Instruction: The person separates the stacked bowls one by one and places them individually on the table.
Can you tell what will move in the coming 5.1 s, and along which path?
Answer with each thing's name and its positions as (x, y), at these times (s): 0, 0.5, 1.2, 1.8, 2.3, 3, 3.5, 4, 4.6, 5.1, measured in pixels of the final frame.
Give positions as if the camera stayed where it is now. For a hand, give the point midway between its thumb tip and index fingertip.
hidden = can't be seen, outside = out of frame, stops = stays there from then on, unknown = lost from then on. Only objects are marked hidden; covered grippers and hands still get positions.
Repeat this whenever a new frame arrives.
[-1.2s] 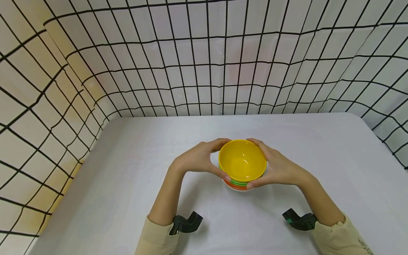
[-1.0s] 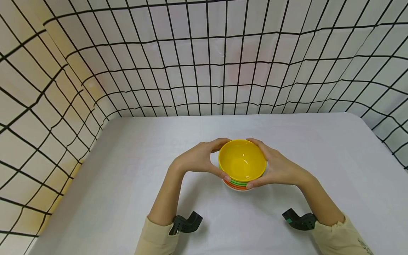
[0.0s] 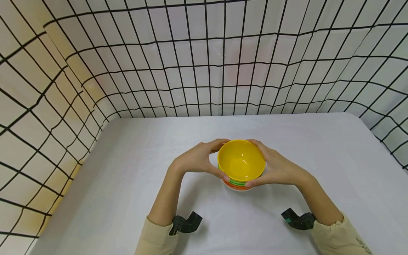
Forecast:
yellow bowl: (242, 161) (242, 161) (243, 162) (273, 148) (285, 136) (277, 137) (273, 141) stops

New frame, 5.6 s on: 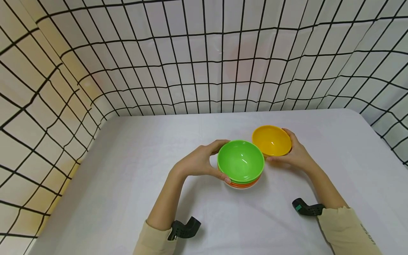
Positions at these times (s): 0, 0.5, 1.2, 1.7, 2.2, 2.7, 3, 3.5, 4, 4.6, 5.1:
green bowl: (241, 161) (241, 161) (241, 161) (241, 161) (240, 161) (241, 161) (241, 161) (241, 161) (241, 161) (245, 157) (248, 155)
right hand: (279, 142) (282, 142) (280, 132) (252, 159) (249, 160) (247, 162) (248, 161) (248, 161) (248, 161) (252, 157) (256, 155)

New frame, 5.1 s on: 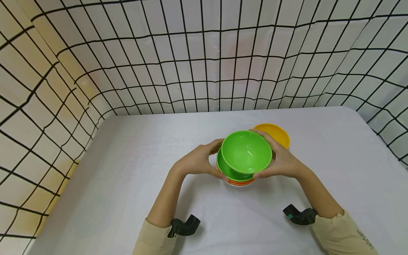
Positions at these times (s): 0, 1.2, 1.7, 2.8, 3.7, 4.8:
green bowl: (247, 152) (254, 145) (270, 137) (293, 128) (313, 124) (314, 133)
right hand: (254, 152) (263, 146) (277, 139) (299, 130) (318, 125) (321, 133)

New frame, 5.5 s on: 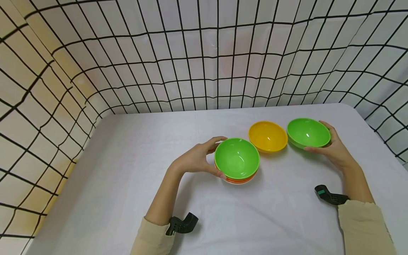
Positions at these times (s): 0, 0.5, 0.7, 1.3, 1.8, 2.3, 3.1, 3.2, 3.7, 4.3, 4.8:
right hand: (316, 134) (316, 134) (316, 135) (315, 135) (317, 134) (332, 119) (268, 145) (261, 148) (247, 157) (245, 158) (244, 158)

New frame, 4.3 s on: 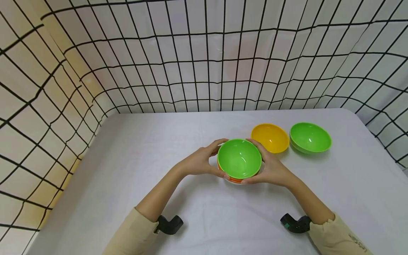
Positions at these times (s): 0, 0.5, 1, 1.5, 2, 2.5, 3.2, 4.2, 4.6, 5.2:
green bowl: (240, 159) (239, 159) (240, 158) (239, 159) (240, 158) (241, 157) (242, 155) (275, 137) (300, 131) (337, 126)
right hand: (248, 159) (247, 159) (247, 159) (246, 159) (247, 158) (248, 157) (251, 156) (283, 141) (306, 135) (341, 130)

